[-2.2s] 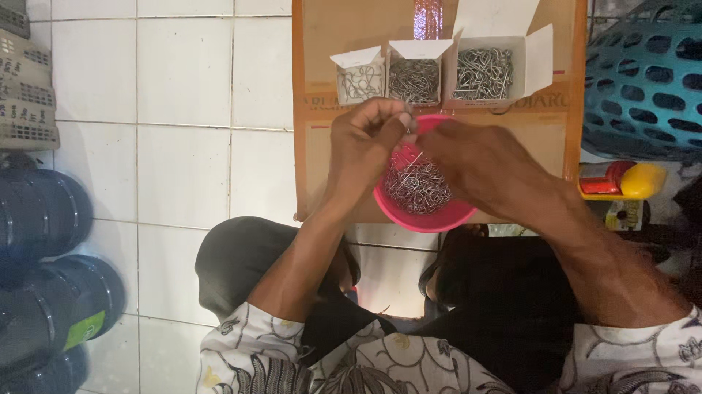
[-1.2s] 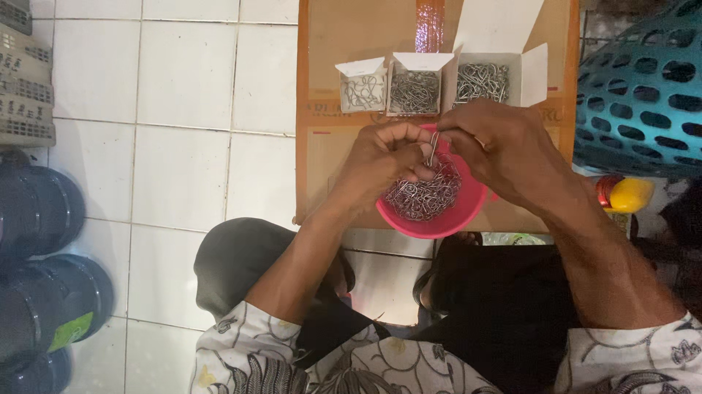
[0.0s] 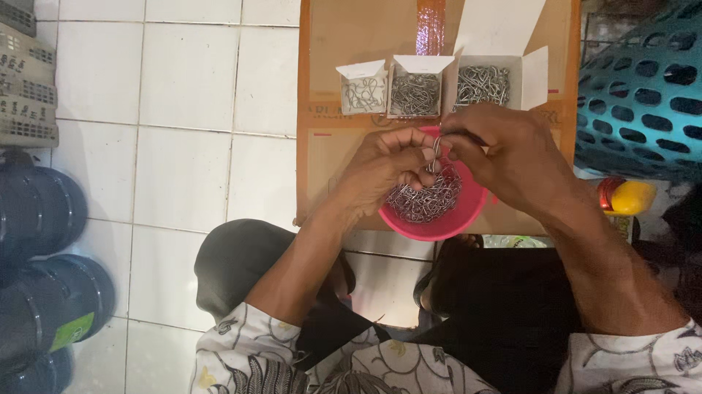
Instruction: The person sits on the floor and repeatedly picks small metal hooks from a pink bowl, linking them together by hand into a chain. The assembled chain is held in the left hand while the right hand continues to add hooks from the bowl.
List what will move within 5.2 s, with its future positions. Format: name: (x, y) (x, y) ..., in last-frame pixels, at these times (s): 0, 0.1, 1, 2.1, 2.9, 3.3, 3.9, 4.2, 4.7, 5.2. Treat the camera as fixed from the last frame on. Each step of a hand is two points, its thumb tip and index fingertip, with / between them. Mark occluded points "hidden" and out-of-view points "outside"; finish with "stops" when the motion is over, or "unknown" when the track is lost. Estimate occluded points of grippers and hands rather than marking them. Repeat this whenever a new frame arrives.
metal fishing hook: (434, 153) (434, 152) (436, 150) (378, 100) (396, 111) (404, 122) (411, 118) (416, 123) (415, 124) (406, 118)
metal fishing hook: hidden hidden hidden hidden hidden hidden hidden (431, 147) (420, 155) (413, 146)
left hand: (434, 154)/(437, 152) (433, 152)/(436, 150) (433, 151)/(438, 146) (375, 103)/(377, 100) (391, 109)/(395, 104) (404, 118)/(408, 113) (406, 123)/(412, 117) (413, 129)/(417, 121) (413, 127)/(419, 121) (406, 120)/(411, 118)
right hand: (449, 138)/(445, 131) (449, 134)/(439, 131) (447, 133)/(443, 133) (445, 82)/(443, 89) (410, 192)/(406, 188) (407, 197)/(404, 191) (453, 159)/(432, 165) (459, 137)/(450, 139) (448, 161)/(449, 162) (435, 156)/(441, 162)

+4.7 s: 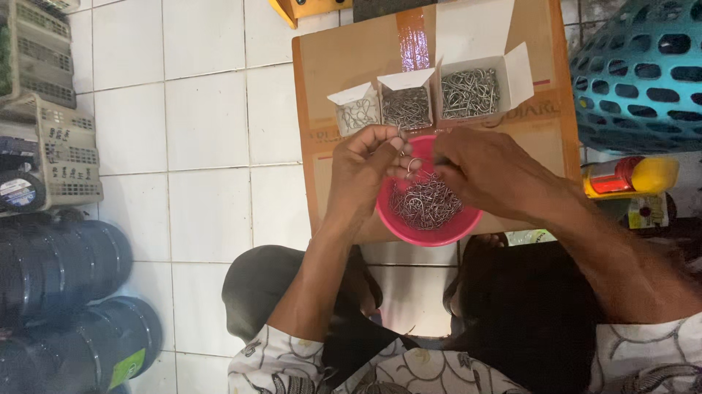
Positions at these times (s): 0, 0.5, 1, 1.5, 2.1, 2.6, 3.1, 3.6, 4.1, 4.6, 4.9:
metal fishing hook: (403, 139) (394, 135) (410, 138) (415, 142) (405, 136) (385, 128) (387, 135) stops
metal fishing hook: (415, 166) (407, 159) (418, 143) (421, 140) hidden hidden hidden hidden hidden hidden hidden
left hand: (401, 142)/(406, 135) (393, 137)/(399, 134) (412, 149)/(416, 142) (417, 151)/(417, 139) (405, 140)/(405, 139) (381, 130)/(383, 124) (386, 137)/(387, 128) (389, 139)/(393, 131) stops
right hand: (441, 168)/(443, 169) (429, 165)/(436, 170) (429, 161)/(432, 159) (430, 155)/(434, 154) (492, 99)/(502, 102) (419, 204)/(414, 203) (421, 206)/(418, 205) (425, 200)/(429, 201) (428, 199)/(418, 200) (420, 184)/(408, 187) (425, 172)/(418, 176)

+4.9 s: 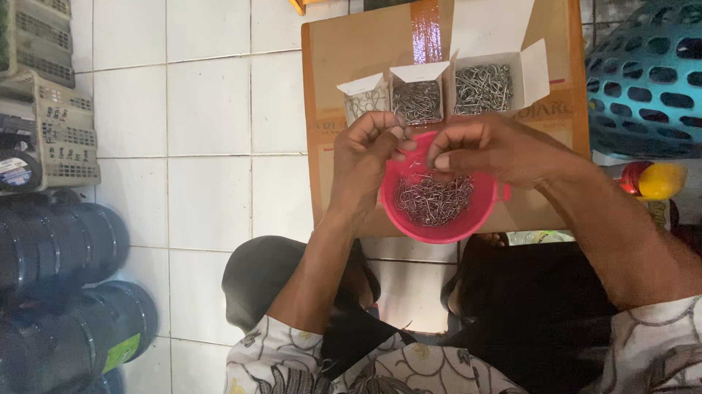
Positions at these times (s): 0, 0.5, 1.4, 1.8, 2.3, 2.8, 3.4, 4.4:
metal fishing hook: (403, 125) (415, 134) (418, 129) (416, 128) (326, 98) (317, 91) (363, 98) (394, 122)
metal fishing hook: (418, 166) (425, 157) (426, 130) (423, 127) (390, 127) hidden hidden hidden
left hand: (400, 132)/(404, 124) (416, 141)/(420, 132) (418, 137)/(418, 128) (416, 136)/(416, 127) (325, 104)/(325, 98) (325, 107)/(326, 99) (366, 113)/(366, 107) (392, 126)/(394, 120)
right hand: (436, 167)/(428, 171) (440, 164)/(436, 163) (432, 140)/(440, 136) (428, 142)/(435, 135) (405, 131)/(412, 139) (384, 119)/(392, 117) (420, 202)/(413, 195) (452, 187)/(431, 186)

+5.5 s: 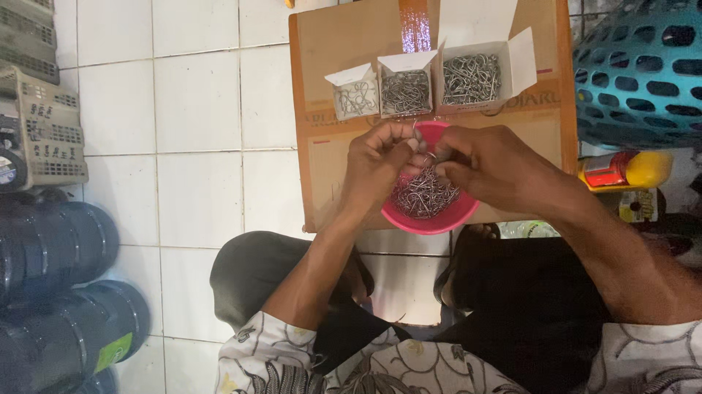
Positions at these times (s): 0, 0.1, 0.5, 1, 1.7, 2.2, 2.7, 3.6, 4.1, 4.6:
metal fishing hook: (416, 134) (416, 135) (423, 135) (420, 128) (417, 126) (372, 104) (361, 97) (378, 113) (393, 119) (416, 134)
metal fishing hook: (432, 158) (433, 154) (429, 133) (424, 126) (421, 125) hidden hidden hidden hidden hidden
left hand: (417, 143)/(421, 136) (415, 144)/(420, 138) (421, 148)/(426, 138) (422, 142)/(423, 133) (419, 140)/(421, 132) (367, 111)/(368, 104) (363, 108)/(364, 100) (378, 119)/(382, 111) (393, 125)/(397, 120) (416, 145)/(423, 139)
right hand: (450, 166)/(439, 166) (448, 163)/(443, 162) (436, 146)/(435, 148) (432, 145)/(427, 138) (430, 140)/(433, 131) (418, 104)/(422, 104) (411, 149)/(413, 147) (424, 196)/(421, 194) (433, 169)/(415, 168) (427, 154)/(419, 158)

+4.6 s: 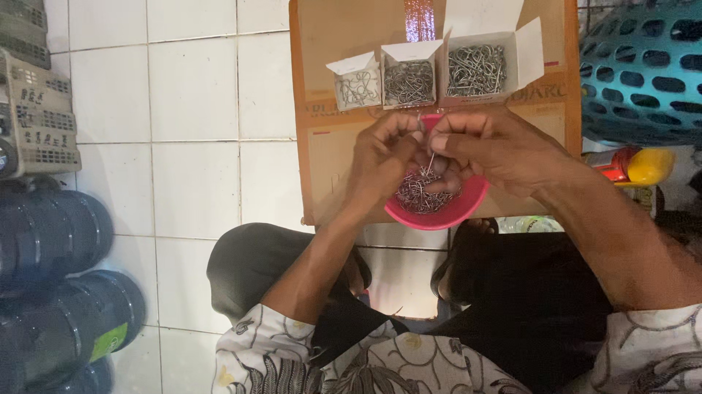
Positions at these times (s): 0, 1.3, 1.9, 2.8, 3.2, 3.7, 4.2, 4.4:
metal fishing hook: (420, 125) (413, 119) (405, 116) (424, 121) (431, 123) (428, 120) (430, 120) (408, 111)
metal fishing hook: (430, 162) (415, 166) (416, 152) (451, 141) (440, 122) (435, 119) (435, 119) (438, 107)
left hand: (420, 137)/(426, 131) (413, 130)/(422, 123) (404, 125)/(409, 118) (427, 153)/(432, 148) (434, 136)/(437, 130) (430, 133)/(433, 125) (430, 132)/(433, 125) (407, 116)/(411, 113)
right hand: (431, 146)/(423, 150) (429, 172)/(416, 173) (425, 166)/(416, 167) (466, 153)/(454, 154) (447, 140)/(446, 130) (443, 137)/(442, 130) (441, 137)/(443, 134) (442, 119)/(444, 119)

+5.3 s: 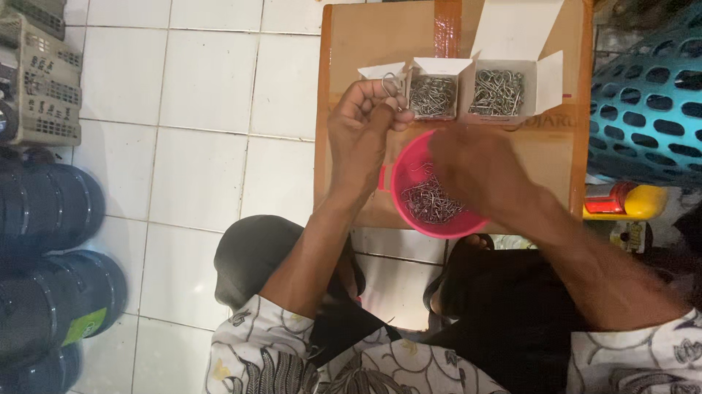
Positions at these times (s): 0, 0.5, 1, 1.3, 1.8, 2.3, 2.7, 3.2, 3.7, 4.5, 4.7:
metal fishing hook: (392, 88) (404, 90) (407, 99) (410, 103) (442, 127) (448, 128) (449, 140) (457, 136) (461, 131) (459, 140) (460, 143)
metal fishing hook: hidden hidden hidden hidden (457, 162) (457, 153) (464, 149) (469, 138) (477, 138) (467, 139) (465, 141)
left hand: (393, 102)/(394, 92) (402, 102)/(406, 95) (407, 106)/(411, 102) (409, 109)/(414, 102) (439, 134)/(444, 138) (443, 141)/(451, 136) (443, 148)/(451, 146) (456, 147)/(462, 142) (452, 141)/(460, 132) (455, 149)/(463, 142) (456, 153)/(462, 146)
right hand: (434, 160)/(442, 154) (429, 195)/(427, 188) (435, 191)/(437, 189) (448, 185)/(439, 181) (463, 167)/(466, 180) (461, 157)/(452, 156) (475, 150)/(469, 150) (479, 140)/(472, 140) (489, 136)/(480, 137) (474, 142)/(470, 145) (476, 141)/(472, 146)

